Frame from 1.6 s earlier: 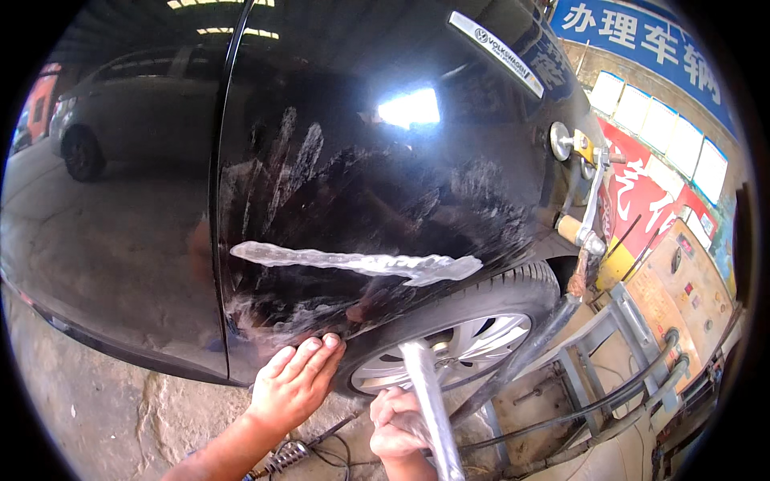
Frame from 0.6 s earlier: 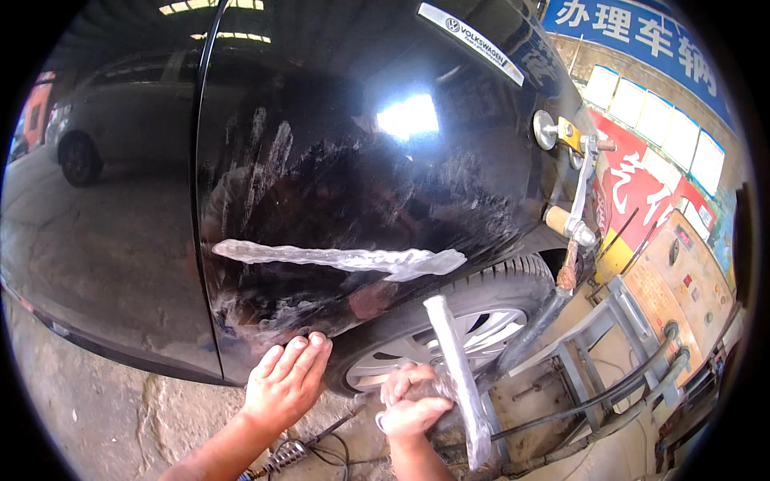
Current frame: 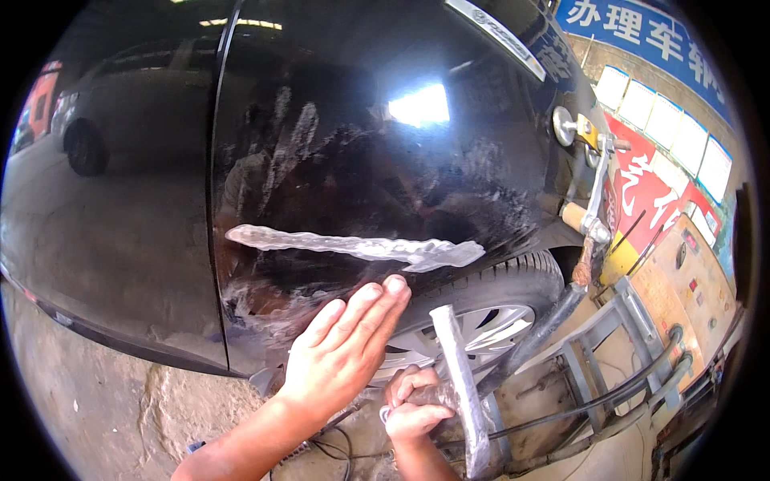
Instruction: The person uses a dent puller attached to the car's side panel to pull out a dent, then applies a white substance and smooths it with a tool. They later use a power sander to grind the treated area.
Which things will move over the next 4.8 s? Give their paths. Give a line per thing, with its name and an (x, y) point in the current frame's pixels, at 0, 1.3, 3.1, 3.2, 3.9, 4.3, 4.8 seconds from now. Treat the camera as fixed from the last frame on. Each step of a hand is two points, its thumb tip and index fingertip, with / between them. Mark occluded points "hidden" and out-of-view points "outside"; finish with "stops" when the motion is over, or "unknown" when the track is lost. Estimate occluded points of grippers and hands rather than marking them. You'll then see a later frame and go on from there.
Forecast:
metal body hammer: (460, 390) (437, 400) (412, 422) (418, 420) (434, 366) (432, 361) (413, 384)
left hand: (369, 338)/(391, 296) (331, 364)/(346, 335) (438, 286)/(463, 248) (449, 280)/(479, 240) (332, 330)/(336, 292) (344, 335)/(335, 292) (340, 336)/(339, 295)
right hand: (450, 417)/(402, 388) (423, 406)/(384, 391) (406, 423)/(396, 418) (417, 425)/(400, 422) (420, 371)/(397, 361) (425, 375)/(395, 361) (398, 389)/(378, 362)

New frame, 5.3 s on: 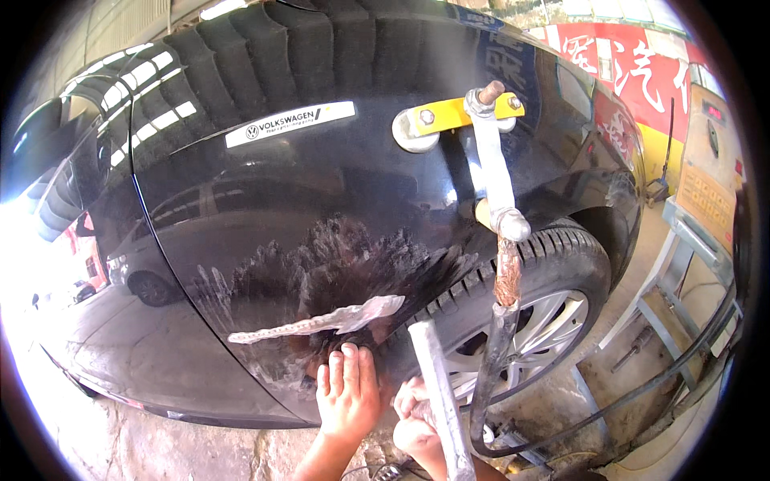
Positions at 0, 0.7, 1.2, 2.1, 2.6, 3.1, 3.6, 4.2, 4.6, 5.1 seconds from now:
metal body hammer: (440, 402) (422, 401) (436, 391) (430, 407) (411, 406) (416, 400) (427, 426) (420, 424) (464, 448) (451, 450)
left hand: (373, 380)/(352, 349) (373, 384)/(352, 352) (381, 379)/(361, 353) (375, 387)/(358, 354) (374, 394)/(355, 359) (376, 394)/(353, 359) (381, 342)/(288, 290) (361, 381)/(294, 340) (427, 305)/(453, 251) (355, 374)/(367, 345)
right hand: (408, 400)/(405, 395) (406, 418)/(405, 398) (411, 408)/(410, 392) (397, 406)/(402, 399) (387, 407)/(400, 403) (389, 400)/(402, 396) (414, 446)/(407, 421) (398, 448)/(399, 418) (446, 465)/(425, 458) (435, 472)/(416, 443)

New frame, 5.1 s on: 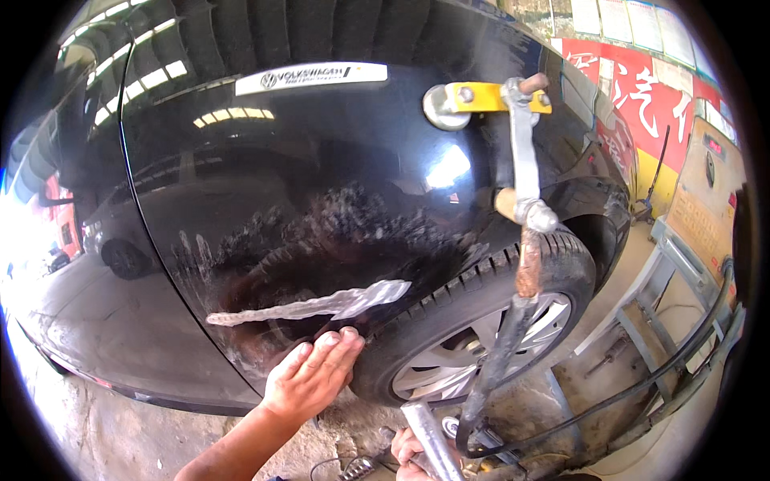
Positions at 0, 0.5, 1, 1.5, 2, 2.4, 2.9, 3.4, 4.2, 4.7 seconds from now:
metal body hammer: (436, 447) (383, 457) (349, 474) outside outside (408, 443) (400, 405) (387, 389) outside outside
blue dent puller gun with slide hammer: (356, 469) (356, 469) (356, 469) (356, 469) (356, 469) (356, 469) (356, 469) (356, 469) (369, 473) (383, 473)
left hand: (341, 365)/(357, 335) (398, 328)/(418, 292) (301, 412)/(287, 391) (344, 450)/(350, 426) (397, 336)/(409, 295) (370, 357)/(355, 316) (336, 376)/(315, 355) (334, 382)/(307, 351) (365, 478)/(374, 459) outside
right hand: (421, 471)/(398, 439) outside/(370, 465) (308, 426)/(303, 441) outside/(310, 461) (351, 475)/(354, 469) (382, 444)/(382, 435) (381, 406)/(382, 397) (369, 394)/(379, 380) outside outside

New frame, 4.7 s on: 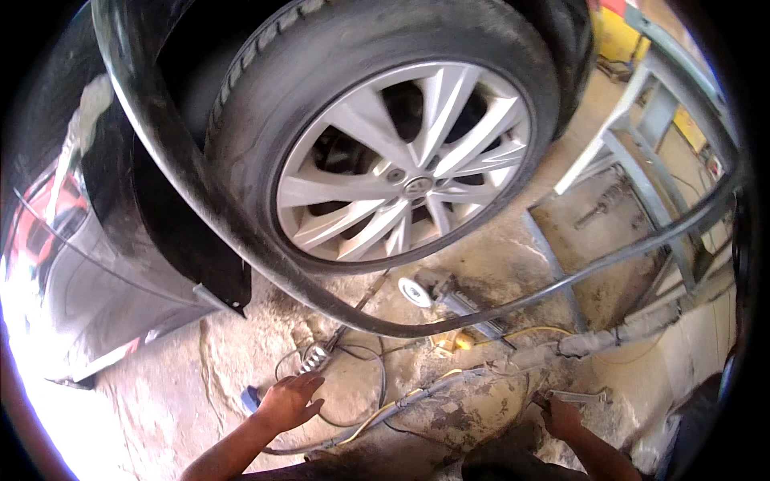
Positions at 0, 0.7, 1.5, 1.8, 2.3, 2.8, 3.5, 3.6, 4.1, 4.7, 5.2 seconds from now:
metal body hammer: (535, 400) (546, 380) stops
blue dent puller gun with slide hammer: (314, 358) (314, 358) (314, 358) (314, 358) (314, 358) (314, 358) (314, 358) (314, 358) (318, 366) (334, 381) (350, 402)
yellow spot welder on grey cart: (656, 126) (656, 126) (656, 126) (656, 126) (656, 126) (656, 126) (704, 107) (701, 109) (704, 114) (695, 115) (675, 105)
left hand: (322, 402)/(321, 381) (372, 470)/(373, 452) (430, 414)/(429, 400) (429, 411)/(427, 399) (432, 411)/(432, 392) (434, 422)/(427, 416) (351, 386)/(331, 363) (332, 384)/(306, 363) (316, 391)/(299, 384) (327, 397)/(317, 387) (344, 428)/(323, 424)
right hand: (542, 415)/(550, 406) (542, 395)/(543, 389) (675, 252)/(686, 231) (675, 252)/(682, 236) (675, 227)/(685, 226) (672, 218)/(680, 219) (670, 225)/(679, 219) (673, 218)/(683, 215) (676, 221)/(686, 217) (671, 202)/(680, 200) (674, 191)/(681, 184)

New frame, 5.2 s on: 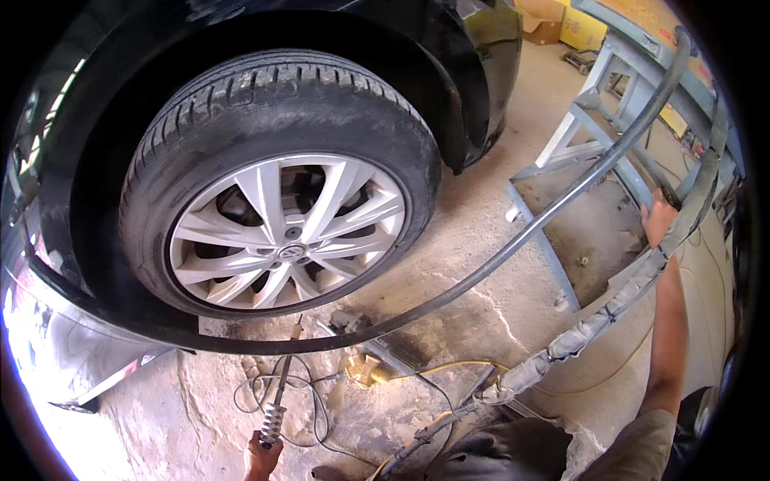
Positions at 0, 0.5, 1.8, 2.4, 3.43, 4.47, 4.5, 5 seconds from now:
blue dent puller gun with slide hammer: (272, 422) (315, 435) (469, 271) (500, 249) (470, 228) stops
yellow spot welder on grey cart: (638, 102) (644, 104) (647, 135) (643, 115) stops
left hand: (280, 441)/(266, 437) (322, 457)/(298, 442) (461, 295)/(445, 301) (492, 260)/(488, 273) (386, 355)/(382, 333) (355, 414)/(351, 395) stops
right hand: (645, 204)/(654, 196) (641, 199)/(653, 195) (623, 163)/(628, 158) (488, 354)/(474, 362) (476, 343)/(485, 324) (530, 407)/(533, 395) (528, 413)/(530, 402) (534, 395)/(537, 389)

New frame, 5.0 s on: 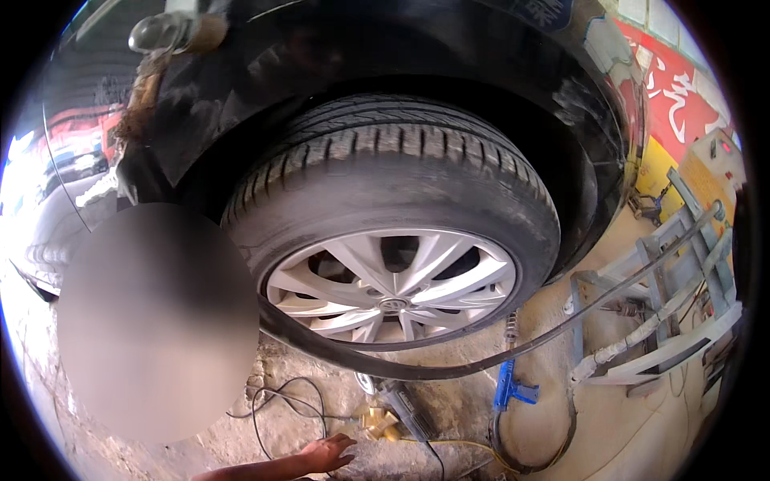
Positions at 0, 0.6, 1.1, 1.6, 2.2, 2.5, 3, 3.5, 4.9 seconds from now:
metal body hammer: (493, 468) (493, 468) (493, 468) (493, 468) (493, 468) (493, 468) (493, 468) (493, 468) (528, 442)
left hand: (354, 458)/(356, 443) (349, 442)/(351, 427) (346, 471)/(348, 457) (351, 465)/(354, 454) (353, 454)/(352, 441) (355, 451)/(353, 438) (330, 460)/(336, 453) (317, 447)/(321, 438) (374, 456)/(373, 448)
right hand: outside/(505, 479) (564, 466)/(568, 459) (561, 445)/(565, 441) (529, 480)/(533, 470) outside/(530, 475) (526, 479)/(528, 471) (530, 470)/(531, 461) (503, 464)/(502, 456) (560, 442)/(564, 437)

